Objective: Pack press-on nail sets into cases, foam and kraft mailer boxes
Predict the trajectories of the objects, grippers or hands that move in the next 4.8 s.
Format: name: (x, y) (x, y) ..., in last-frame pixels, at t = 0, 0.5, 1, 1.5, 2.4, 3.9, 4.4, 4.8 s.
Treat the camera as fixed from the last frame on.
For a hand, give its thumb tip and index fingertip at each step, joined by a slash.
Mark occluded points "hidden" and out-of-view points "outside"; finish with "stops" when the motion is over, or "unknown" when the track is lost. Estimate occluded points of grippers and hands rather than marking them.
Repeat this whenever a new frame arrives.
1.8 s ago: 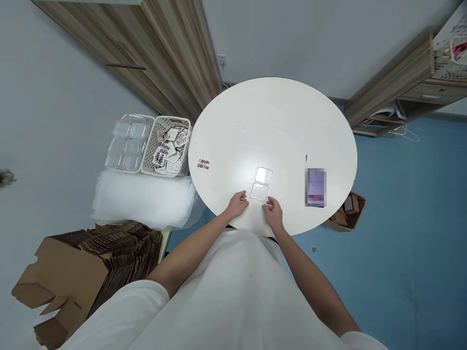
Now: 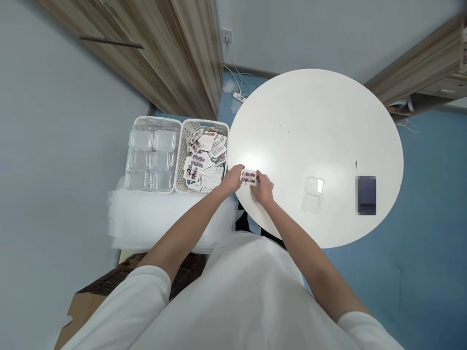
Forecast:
clear plastic hinged case: (313, 195) (313, 195) (313, 195) (313, 195) (313, 196) (310, 230) (313, 238) (312, 248)
press-on nail set card: (249, 177) (275, 191) (315, 209) (311, 203) (313, 202) (310, 238) (310, 248) (313, 252)
left hand: (240, 181)/(245, 170) (265, 199)/(271, 181) (304, 216)/(310, 200) (300, 210)/(307, 194) (302, 212)/(304, 193) (300, 234)/(294, 223) (301, 240)/(299, 232) (301, 242)/(300, 235)
right hand: (253, 186)/(256, 171) (278, 202)/(284, 183) (315, 218)/(318, 201) (314, 212)/(315, 197) (316, 213)/(318, 197) (328, 233)/(317, 219) (329, 240)/(320, 224) (327, 247)/(320, 235)

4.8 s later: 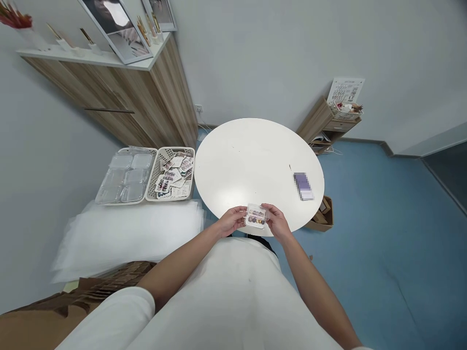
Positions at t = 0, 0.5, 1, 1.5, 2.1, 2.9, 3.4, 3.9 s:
clear plastic hinged case: (256, 216) (257, 211) (269, 210) (274, 207) (256, 199) (210, 186) (206, 179) (206, 178)
press-on nail set card: (256, 217) (257, 212) (268, 210) (273, 207) (256, 199) (210, 186) (206, 180) (206, 178)
left hand: (248, 212)/(249, 211) (249, 209)/(250, 207) (258, 205)/(261, 205) (271, 213)/(265, 211) (249, 206)/(246, 199) (209, 189)/(203, 187) (209, 188)/(200, 181) (209, 190)/(201, 180)
right hand: (266, 212)/(262, 207) (270, 210)/(267, 203) (277, 212)/(276, 205) (282, 212)/(280, 204) (263, 203)/(263, 195) (214, 192)/(218, 184) (210, 187)/(215, 179) (209, 185)/(214, 177)

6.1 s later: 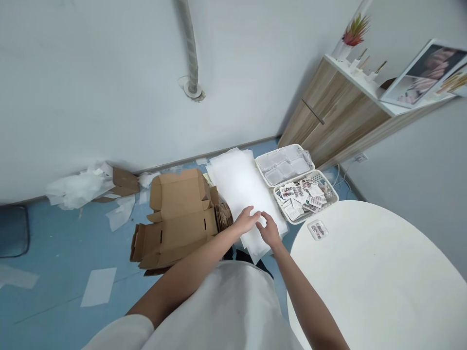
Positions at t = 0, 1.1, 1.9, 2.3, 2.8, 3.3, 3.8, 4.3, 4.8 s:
white foam wrap sheet: hidden (249, 203) (256, 209) (275, 220) (316, 291) (331, 317) (327, 311) stops
left hand: (259, 211)/(254, 206) (246, 200)/(247, 202) (252, 212)/(246, 207) (256, 226)/(248, 214) (298, 275)/(296, 254) (323, 298)/(327, 293) (317, 301)/(327, 292) (313, 306)/(322, 302) (317, 308)/(326, 303)
right hand: (258, 223)/(260, 212) (256, 204)/(257, 194) (268, 207)/(265, 200) (300, 249)/(302, 246) outside outside outside outside/(343, 344) outside/(348, 344)

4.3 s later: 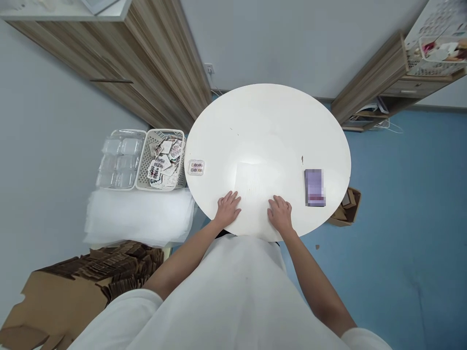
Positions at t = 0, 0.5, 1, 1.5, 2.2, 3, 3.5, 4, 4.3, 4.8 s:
clear plastic hinged case: (196, 167) (196, 167) (196, 167) (196, 168) (218, 178) (256, 206) (256, 209) (252, 207) (253, 208) (254, 214)
press-on nail set card: (196, 167) (196, 167) (196, 167) (196, 168) (218, 178) (256, 207) (256, 209) (254, 208) (253, 208) (254, 214)
left hand: (238, 209)/(242, 200) (239, 208)/(242, 198) (202, 190)/(194, 178) (195, 182)/(189, 171) (211, 192)/(211, 179) (245, 215)/(250, 210) (245, 217)/(251, 214) (245, 221)/(251, 214) stops
right hand: (272, 210)/(268, 202) (272, 207)/(268, 199) (228, 201)/(226, 194) (198, 186)/(203, 171) (221, 196)/(224, 181) (268, 219)/(262, 212) (260, 223)/(259, 210) (259, 215)/(255, 211) (258, 216)/(255, 213) (262, 225)/(258, 213)

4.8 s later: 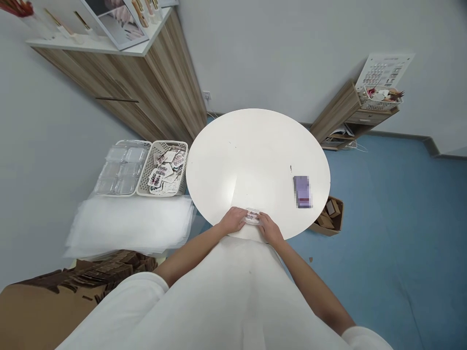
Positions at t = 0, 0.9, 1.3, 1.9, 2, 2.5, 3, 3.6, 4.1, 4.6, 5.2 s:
clear plastic hinged case: (252, 216) (251, 206) hidden hidden hidden hidden hidden hidden hidden hidden hidden
white foam wrap sheet: (252, 209) (248, 199) (249, 199) (250, 199) (249, 200) stops
left hand: (244, 223)/(249, 217) (240, 202)/(241, 203) (247, 216)/(254, 206) (247, 214)/(252, 205) (247, 215)/(252, 205) (247, 215)/(252, 205) (246, 214)/(252, 205) (246, 215)/(254, 207) (244, 223)/(252, 215) (232, 213)/(223, 204) (240, 212)/(238, 213)
right hand: (260, 226)/(256, 216) (261, 201)/(257, 203) (260, 200)/(257, 203) (264, 208)/(272, 201) (263, 208)/(270, 202) (262, 209)/(271, 203) (263, 207)/(265, 207) (257, 207)/(257, 209) (256, 210)/(254, 205) (252, 214)/(252, 203) (247, 214)/(248, 203)

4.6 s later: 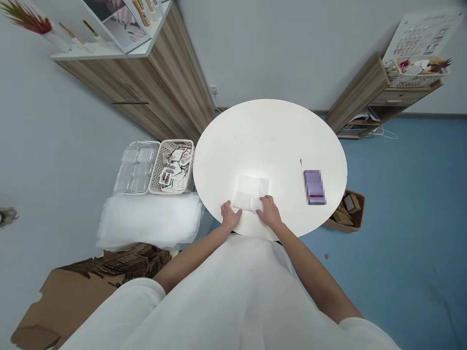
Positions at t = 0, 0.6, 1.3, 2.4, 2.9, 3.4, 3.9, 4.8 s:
white foam wrap sheet: (250, 193) (254, 193) (255, 195) (254, 205) (255, 199) (254, 198) (255, 198) (213, 179)
left hand: (239, 210)/(230, 200) (246, 208)/(244, 210) (251, 210)/(254, 203) (252, 220)/(254, 211) (247, 206)/(245, 195) (250, 209)/(250, 197) (249, 207)/(242, 199) (212, 190)/(207, 181)
right hand: (258, 211)/(259, 199) (254, 211)/(255, 199) (259, 205)/(260, 197) (258, 221)/(256, 211) (259, 205)/(261, 198) (259, 213)/(259, 200) (261, 214)/(262, 200) (215, 189)/(220, 179)

